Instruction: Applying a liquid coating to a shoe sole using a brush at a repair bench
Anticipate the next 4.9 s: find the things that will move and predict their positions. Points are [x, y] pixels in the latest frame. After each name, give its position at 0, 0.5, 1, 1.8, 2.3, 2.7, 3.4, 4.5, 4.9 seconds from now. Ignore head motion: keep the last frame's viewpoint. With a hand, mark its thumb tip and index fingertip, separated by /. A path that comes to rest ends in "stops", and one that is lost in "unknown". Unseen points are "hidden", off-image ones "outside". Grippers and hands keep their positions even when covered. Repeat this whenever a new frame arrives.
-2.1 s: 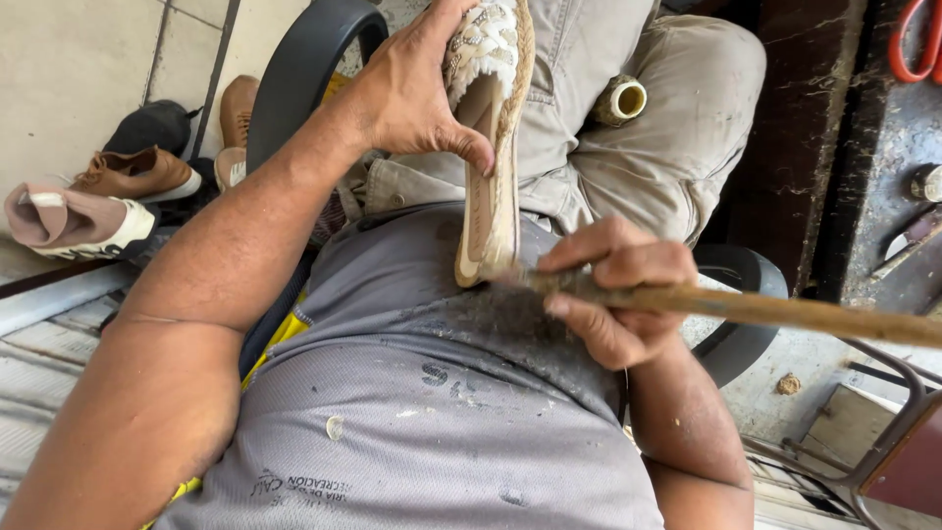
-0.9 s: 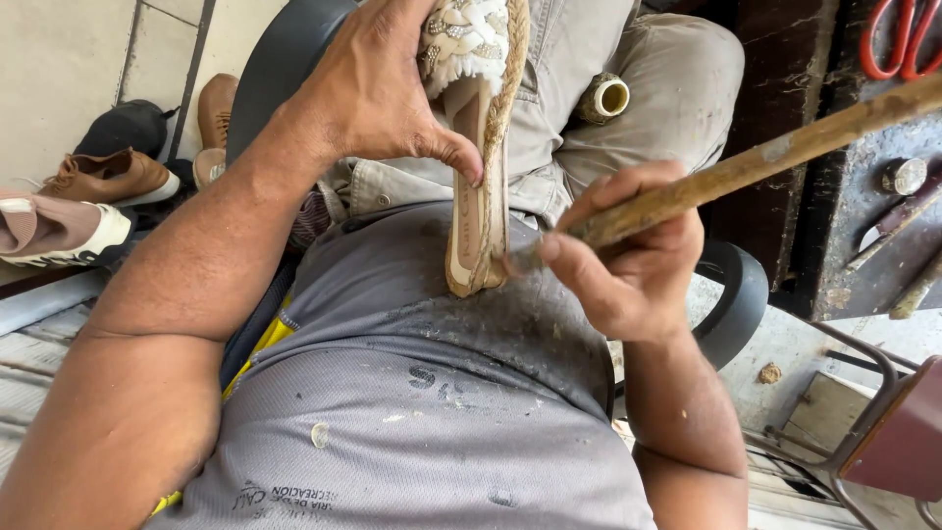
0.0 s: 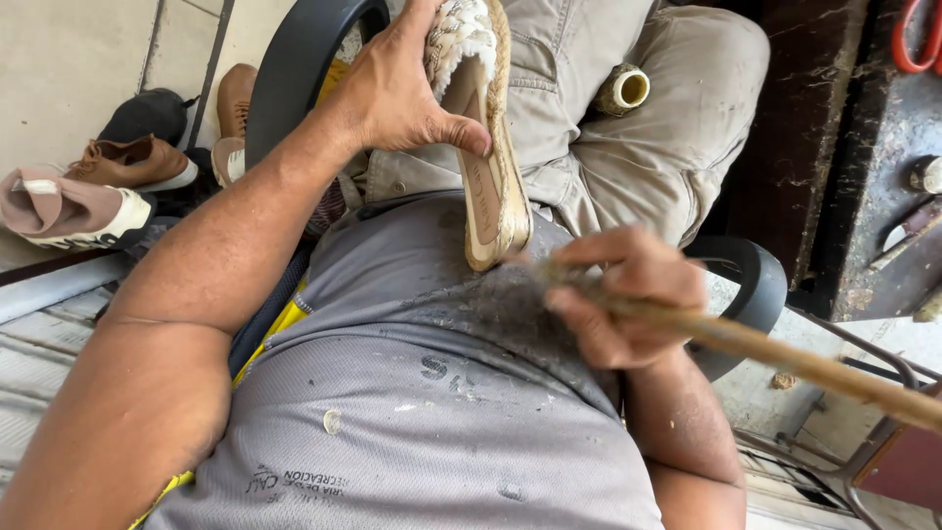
beige slide sandal with woven white strap: [483, 135] [492, 119] [494, 173] [496, 204] [495, 210] [497, 151] [493, 129] [514, 201] [516, 212]
long wooden-handled glue brush: [736, 339] [756, 352] [785, 341] [831, 343] [764, 426] [896, 253] [837, 96] outside outside
left hand: [492, 151]/outside [500, 160]/[477, 24] [491, 194]/[607, 160] [491, 226]/[646, 99] [494, 233]/[643, 91] [501, 194]/outside [477, 180]/outside [538, 241]/[695, 78] [536, 257]/[695, 87]
right hand: [552, 299]/[596, 307] [574, 276]/[629, 278] [600, 286]/[666, 273] [602, 277]/[659, 277] [574, 279]/[622, 298] [732, 164]/[736, 140] [695, 81]/[707, 78] [828, 326]/[919, 345] [774, 313]/[895, 328]

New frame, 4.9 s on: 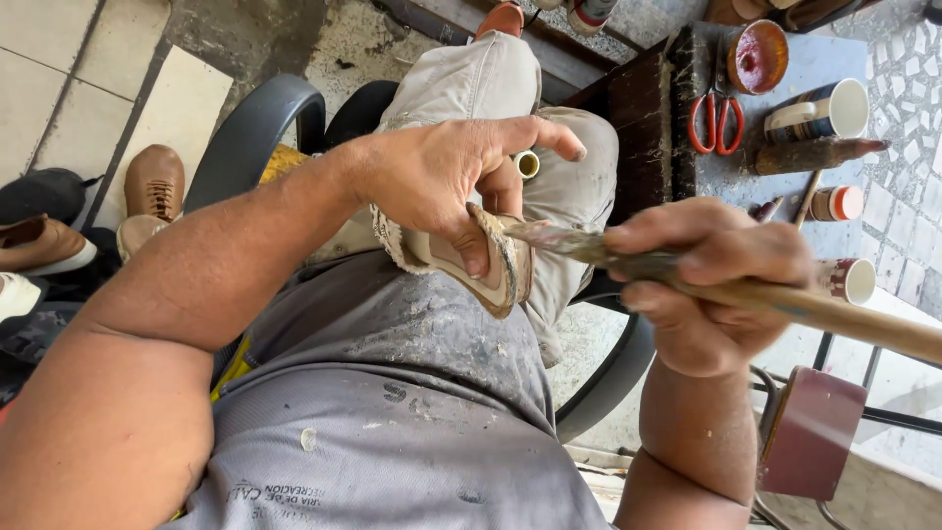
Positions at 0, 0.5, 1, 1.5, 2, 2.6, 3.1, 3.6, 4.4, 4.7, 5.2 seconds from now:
beige slide sandal with woven white strap: [459, 253] [484, 272] [467, 244] [484, 273] [466, 199] [462, 139] [469, 136] [480, 143] [497, 173] [507, 188] [520, 204]
long wooden-handled glue brush: [765, 297] [761, 358] [768, 390] [748, 359] [774, 290] [613, 179] [661, 191] [708, 224] [750, 300] [781, 270] [813, 220]
left hand: [479, 287]/[574, 160] [490, 301]/[591, 181] [489, 278]/[581, 131] [490, 301]/[593, 162] [487, 220]/[539, 87] [459, 110]/[488, 105] [469, 139]/[485, 19] [515, 171]/outside [500, 199]/[516, 34] [505, 226]/[532, 63] [520, 243]/[554, 85]
right hand: [643, 294]/[702, 288] [647, 337]/[671, 340] [613, 359]/[666, 360] [600, 356]/[640, 344] [631, 258]/[655, 250] [552, 180]/[551, 169] [573, 177]/[585, 170] [707, 193]/[698, 201] [616, 244]/[629, 240] [668, 250]/[677, 241] [670, 211]/[679, 201]

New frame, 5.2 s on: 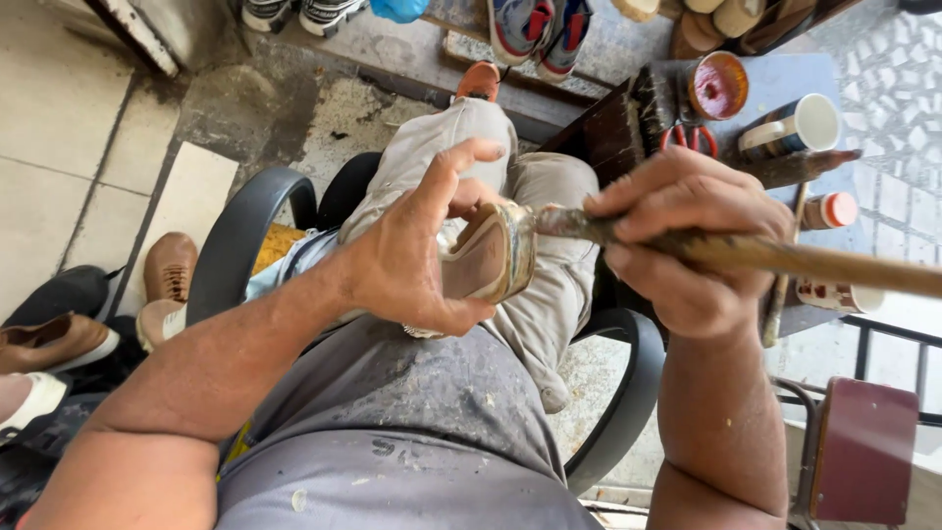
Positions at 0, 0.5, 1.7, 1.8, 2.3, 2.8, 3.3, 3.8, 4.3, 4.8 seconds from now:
beige slide sandal with woven white strap: [483, 262] [487, 267] [465, 226] [461, 229] [451, 216] [450, 216] [456, 230] [473, 261] [477, 258] [448, 194]
long wooden-handled glue brush: [751, 252] [752, 265] [704, 322] [695, 370] [665, 346] [675, 308] [702, 273] [747, 268] [742, 240] [663, 369]
left hand: [489, 297]/[496, 152] [490, 304]/[507, 165] [482, 252]/[473, 94] [479, 247]/[469, 91] [450, 230]/[445, 75] [445, 221]/[452, 79] [462, 232]/[470, 94] [482, 285]/[488, 124] [489, 285]/[489, 120] [455, 192]/[451, 83]
right hand: [620, 254]/[625, 245] [622, 251]/[627, 251] [559, 250]/[587, 254] [533, 270]/[558, 273] [508, 285]/[529, 281] [516, 273]/[535, 271] [567, 254]/[592, 248] [616, 259]/[639, 263] [607, 218]/[635, 214] [480, 285]/[504, 283]

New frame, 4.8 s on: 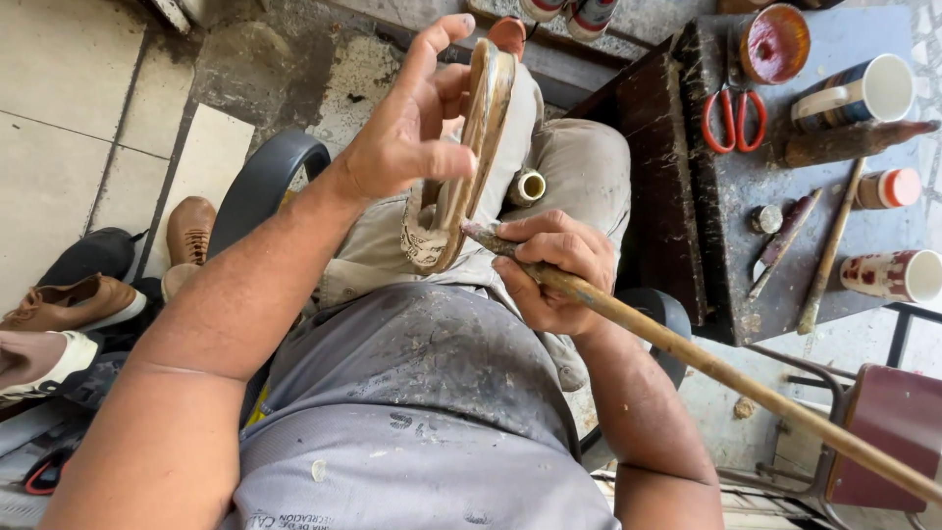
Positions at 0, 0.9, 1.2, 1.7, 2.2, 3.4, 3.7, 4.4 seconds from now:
beige slide sandal with woven white strap: [465, 159] [456, 152] [448, 151] [453, 160] [472, 171] [470, 177] [479, 183] [468, 173]
long wooden-handled glue brush: [692, 355] [574, 216] [676, 196] [651, 194] [700, 281] [702, 310] [689, 288] [613, 368]
left hand: [473, 157]/[472, 33] [465, 127]/[477, 77] [459, 106]/[451, 68] [462, 131]/[456, 88] [476, 160]/[478, 101] [457, 151]/[476, 106] [471, 155]/[492, 116] [477, 189]/[478, 120]
right hand: [497, 259]/[523, 257] [527, 198]/[532, 188] [569, 184]/[579, 181] [613, 197]/[616, 193] [578, 247]/[590, 248] [568, 246]/[578, 247] [599, 198]/[606, 204] [508, 290]/[515, 301]

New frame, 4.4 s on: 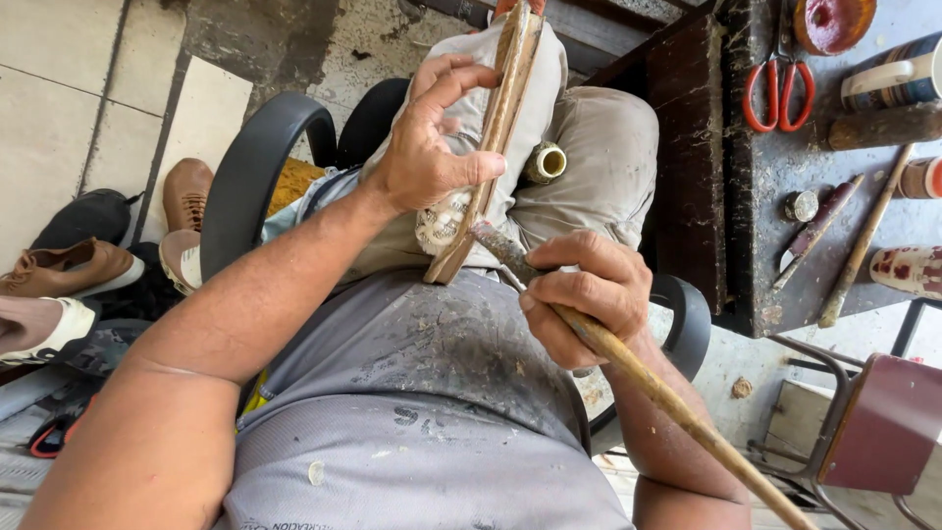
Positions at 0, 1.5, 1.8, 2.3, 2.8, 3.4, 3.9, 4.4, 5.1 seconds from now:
beige slide sandal with woven white strap: [486, 147] [481, 151] [488, 150] [494, 149] [492, 148] [504, 156] [511, 160] [494, 150] [509, 154]
long wooden-handled glue brush: [640, 375] [680, 188] [787, 226] [712, 227] [697, 353] [721, 324] [795, 191] [694, 302] [739, 242]
left hand: [495, 166]/[499, 86] [471, 178]/[485, 120] [479, 178]/[497, 119] [480, 181]/[498, 124] [474, 185]/[494, 115] [482, 196]/[505, 134] [488, 211]/[511, 152] [455, 173]/[491, 122] [466, 193]/[504, 131]
right hand: [528, 284]/[535, 296] [633, 169]/[644, 176] [828, 208]/[782, 204] [581, 205]/[612, 188] [532, 257]/[552, 258] [547, 248]/[568, 256] [676, 126]/[706, 132] [545, 245]/[573, 250] [621, 178]/[639, 187]

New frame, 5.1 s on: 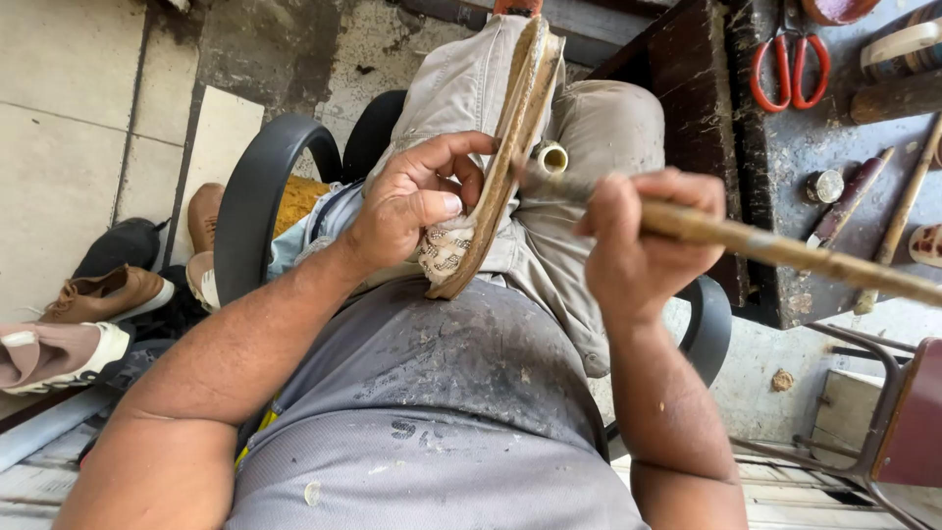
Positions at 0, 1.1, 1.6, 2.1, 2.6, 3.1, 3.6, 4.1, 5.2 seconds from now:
beige slide sandal with woven white strap: [497, 162] [506, 182] [471, 161] [461, 155] [391, 122] [429, 144] [466, 168] [478, 170] [468, 140]
long wooden-handled glue brush: [736, 238] [841, 151] [689, 290] [770, 236] [692, 151] [726, 221] [706, 273] [708, 287] [645, 407]
left hand: [457, 204]/[492, 139] [465, 231]/[499, 163] [453, 224]/[469, 129] [450, 206]/[458, 118] [378, 123]/[349, 40] [432, 168]/[414, 88] [465, 210]/[453, 133] [475, 217]/[464, 132] [463, 178]/[447, 100]
right hand: [609, 179]/[629, 187] [656, 109]/[684, 116] [517, 255]/[546, 259] [631, 202]/[637, 183] [578, 161]/[589, 152] [705, 226]/[692, 208] [597, 256]/[632, 247] [608, 270]/[649, 265] [551, 332]/[578, 349]

